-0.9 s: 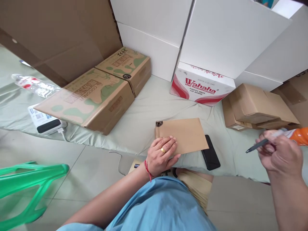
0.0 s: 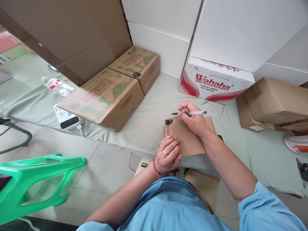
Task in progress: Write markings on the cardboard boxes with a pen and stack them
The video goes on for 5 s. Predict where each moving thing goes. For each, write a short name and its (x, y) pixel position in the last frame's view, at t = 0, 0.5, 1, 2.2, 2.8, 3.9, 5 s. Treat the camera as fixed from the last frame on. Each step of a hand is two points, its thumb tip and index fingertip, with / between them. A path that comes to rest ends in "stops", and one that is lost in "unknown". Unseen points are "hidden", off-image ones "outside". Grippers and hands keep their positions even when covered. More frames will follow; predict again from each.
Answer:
pen: (189, 114) (187, 113) (182, 115) (249, 120) (250, 156) (260, 159) (260, 159)
black smartphone: (220, 139) (220, 139) (220, 139) (220, 139) (220, 139) (239, 154) (238, 149)
left hand: (180, 156)/(183, 147) (180, 160)/(179, 151) (181, 160)/(179, 151) (176, 156)/(174, 147) (173, 149)/(171, 139) (176, 148)/(172, 135) (163, 150)/(165, 143)
right hand: (178, 114)/(180, 111) (179, 118)/(181, 120) (176, 121)/(177, 123) (230, 107)/(224, 106) (241, 156)/(247, 146) (225, 157)/(242, 152) (229, 151)/(244, 150)

